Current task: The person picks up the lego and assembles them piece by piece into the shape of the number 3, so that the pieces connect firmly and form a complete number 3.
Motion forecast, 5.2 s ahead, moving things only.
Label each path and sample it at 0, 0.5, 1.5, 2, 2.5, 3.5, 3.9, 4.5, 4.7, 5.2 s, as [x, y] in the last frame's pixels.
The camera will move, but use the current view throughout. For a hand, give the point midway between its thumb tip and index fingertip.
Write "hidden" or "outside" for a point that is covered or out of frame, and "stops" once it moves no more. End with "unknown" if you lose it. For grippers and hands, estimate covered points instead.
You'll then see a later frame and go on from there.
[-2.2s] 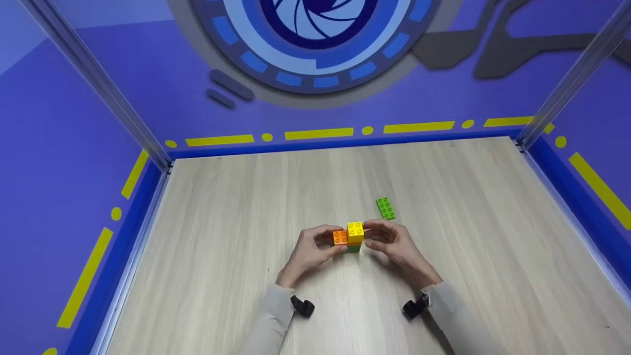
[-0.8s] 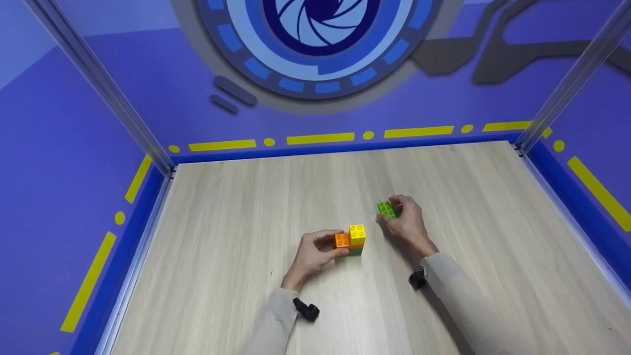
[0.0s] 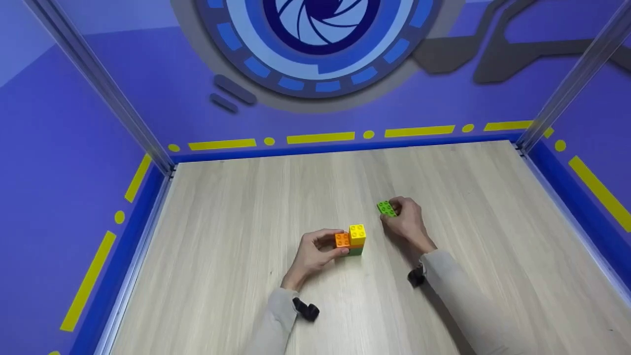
flat lime green lego plate: [386, 209] [390, 207] [384, 197] [379, 199] [372, 201] [360, 213] [356, 217] [352, 225] [352, 227] [350, 230]
right hand: [389, 212] [393, 211] [386, 201] [381, 203] [374, 205] [361, 218] [358, 222] [354, 230] [354, 232] [353, 235]

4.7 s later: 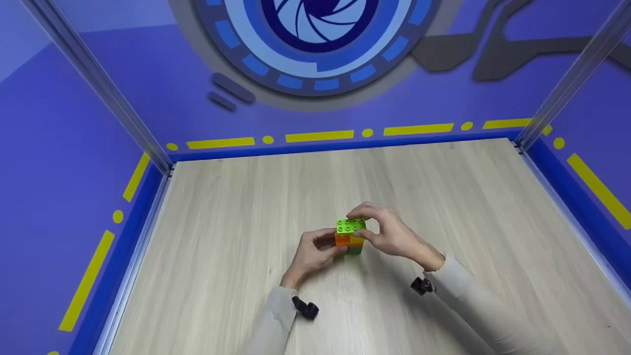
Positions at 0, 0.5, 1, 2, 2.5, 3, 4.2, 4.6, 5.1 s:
right hand: [353, 231] [352, 234] [353, 234] [354, 234] [354, 236] [356, 236] [362, 234] [364, 236] [363, 241]

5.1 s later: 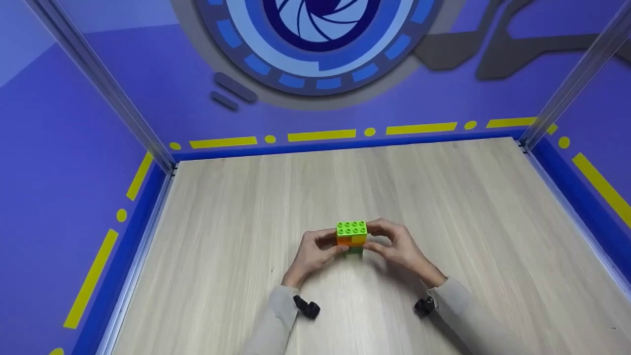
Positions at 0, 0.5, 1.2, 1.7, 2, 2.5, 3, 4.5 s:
flat lime green lego plate: [352, 228] [351, 228] [351, 220] [351, 205] [352, 195] [352, 186] [349, 179] [348, 181]
orange, yellow and green lego stack: [353, 243] [353, 242] [352, 239] [353, 229] [354, 220] [354, 212] [352, 203] [351, 200]
left hand: [351, 242] [351, 242] [351, 238] [349, 228] [348, 221] [348, 212] [346, 206] [345, 203]
right hand: [365, 241] [364, 242] [366, 237] [366, 229] [367, 221] [367, 213] [367, 204] [365, 201]

